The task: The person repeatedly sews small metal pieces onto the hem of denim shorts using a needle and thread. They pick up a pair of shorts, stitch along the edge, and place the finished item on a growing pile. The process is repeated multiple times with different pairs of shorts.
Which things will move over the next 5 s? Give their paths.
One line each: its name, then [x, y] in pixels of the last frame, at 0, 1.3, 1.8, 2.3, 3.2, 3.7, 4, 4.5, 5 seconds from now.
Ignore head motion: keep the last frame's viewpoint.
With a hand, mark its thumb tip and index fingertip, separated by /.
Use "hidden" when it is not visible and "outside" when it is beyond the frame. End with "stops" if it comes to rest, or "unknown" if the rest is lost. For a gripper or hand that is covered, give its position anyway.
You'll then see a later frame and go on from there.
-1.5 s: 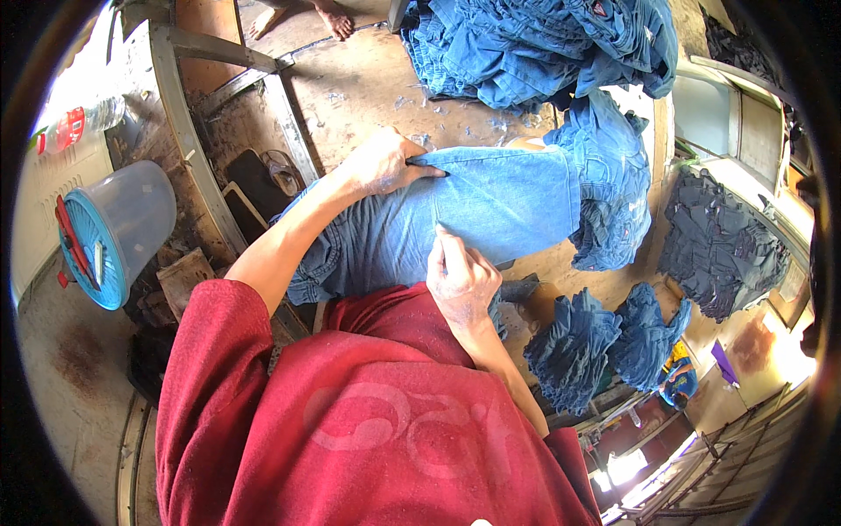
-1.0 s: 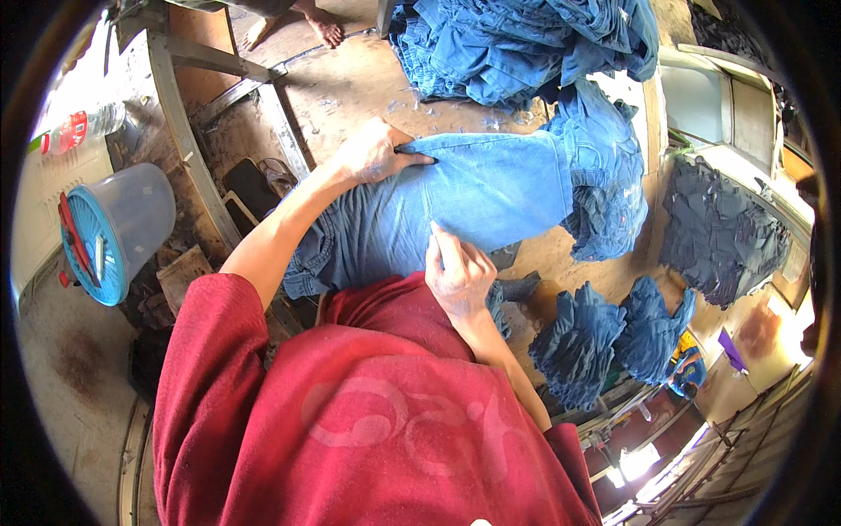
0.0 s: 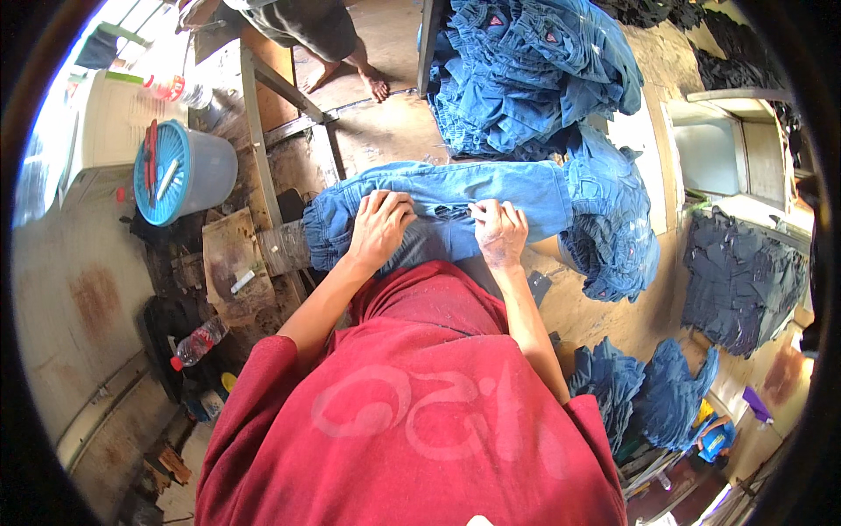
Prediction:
small white blade tool: [476, 208] [472, 207] [475, 218] [477, 225] [479, 233] [475, 232] [479, 230] [481, 232] [487, 232]
left hand: [412, 219]/[408, 211] [413, 223]/[408, 214] [454, 241]/[441, 222] [444, 229]/[446, 232] [450, 227]/[451, 233] [443, 227]/[444, 232] [440, 226]/[441, 234] [450, 236]/[447, 239] [448, 238]/[449, 244]
right hand: [472, 206]/[480, 209] [446, 207]/[449, 211] [453, 215]/[456, 218] [455, 221]/[462, 229] [457, 233]/[454, 236] [455, 230]/[457, 232] [459, 225]/[461, 227] [467, 226]/[478, 241] [472, 227]/[481, 240]

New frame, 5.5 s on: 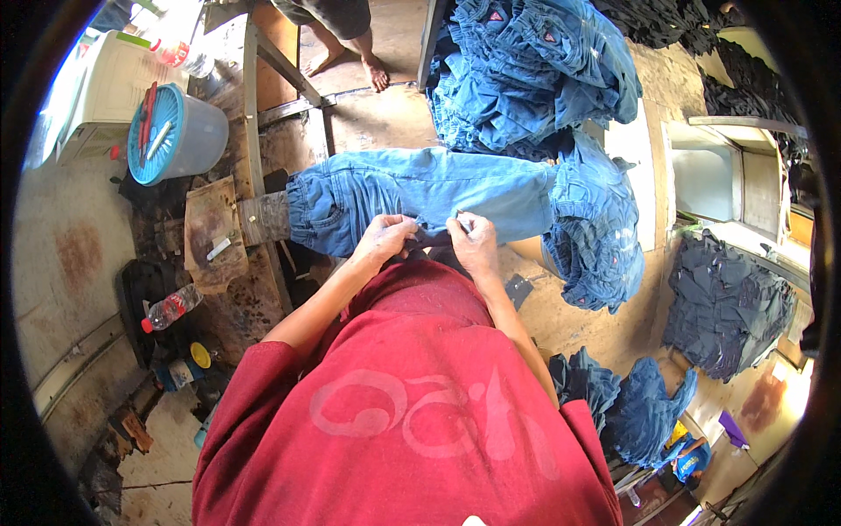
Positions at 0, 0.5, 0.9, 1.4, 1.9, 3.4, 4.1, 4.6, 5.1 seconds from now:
small white blade tool: [464, 224] [466, 222] [471, 216] [438, 218] [429, 218] [472, 216] [433, 234] [439, 227] [464, 235]
left hand: [418, 222]/[418, 234] [423, 222]/[422, 233] [413, 232]/[425, 216] [398, 248]/[422, 199] [392, 249]/[428, 201] [422, 220]/[422, 230] [403, 255]/[426, 211] [405, 256]/[430, 210] [431, 227]/[431, 230]
right hand: [451, 218]/[459, 231] [452, 217]/[461, 230] [462, 212]/[469, 220] [440, 231]/[445, 229] [430, 235]/[433, 221] [467, 219]/[474, 219] [438, 241]/[439, 236] [434, 243]/[434, 235] [452, 232]/[459, 226]

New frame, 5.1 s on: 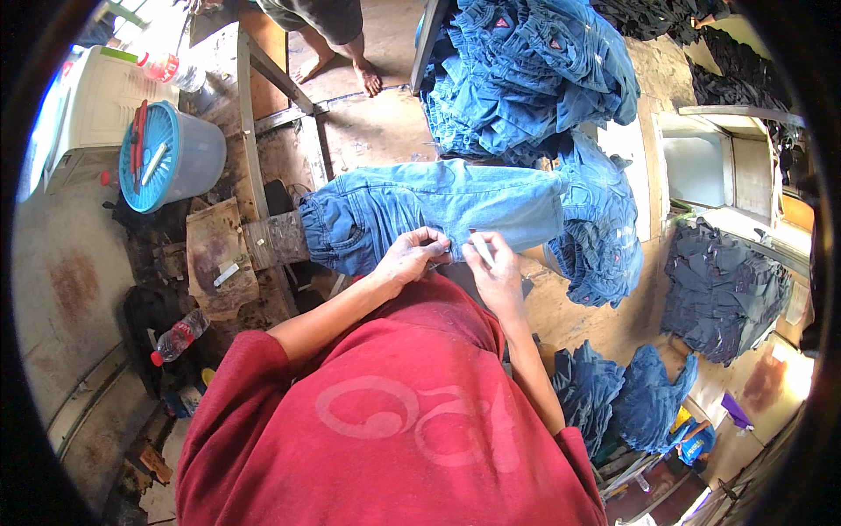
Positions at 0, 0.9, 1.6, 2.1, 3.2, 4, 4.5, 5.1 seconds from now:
blue denim shorts: [427, 208] [428, 207] [436, 205] [440, 203] [541, 180] [446, 204] [418, 213] [427, 217]
small white blade tool: [481, 249] [480, 233] [463, 237] hidden [593, 225] [365, 242] [555, 189] [567, 244]
left hand: [447, 242]/[446, 244] [433, 246]/[441, 245] [426, 274]/[435, 229] [353, 154]/[329, 123] [553, 166]/[560, 172] [308, 191]/[359, 197] [336, 271]/[334, 250] [483, 161]/[464, 146]
right hand: [469, 247]/[475, 240] [465, 236]/[463, 239] [474, 236]/[480, 241] [543, 220]/[557, 218] [575, 208]/[581, 219] [370, 262]/[385, 242] [522, 200]/[548, 199] [540, 238]/[551, 247]

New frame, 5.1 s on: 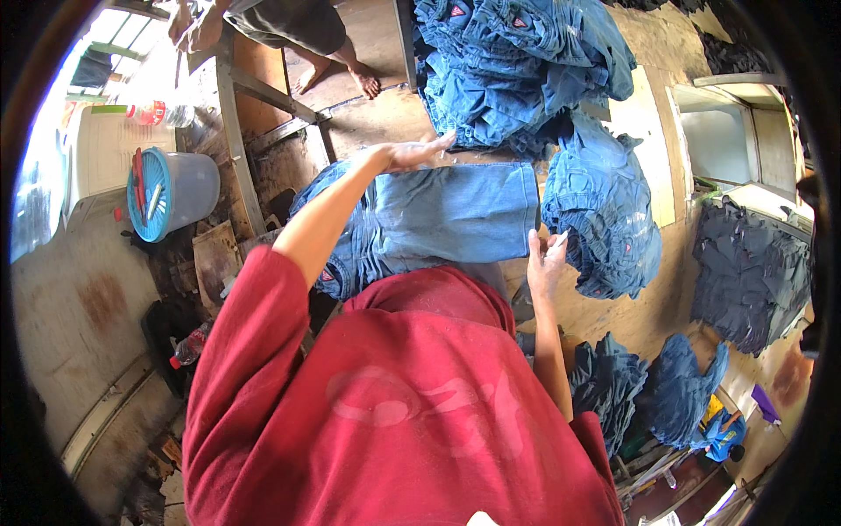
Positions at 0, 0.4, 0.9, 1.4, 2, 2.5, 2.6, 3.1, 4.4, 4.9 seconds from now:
small white blade tool: [561, 238] [520, 221] [454, 198] [480, 204] [508, 212] [443, 187] [443, 193] [447, 207] [454, 232] [452, 231]
left hand: [453, 160]/[441, 145] [456, 156]/[437, 163] [479, 144]/[464, 146] [478, 149]/[463, 152] [476, 142]/[466, 134] [469, 138]/[465, 132] stops
right hand: [531, 233]/[545, 242] [529, 223]/[543, 234] [460, 210]/[464, 201] [518, 226]/[539, 232] [500, 217]/[507, 216] [445, 199]/[444, 187] [445, 206]/[445, 192] [450, 222]/[451, 210] [456, 238]/[455, 225] [456, 238]/[454, 226]

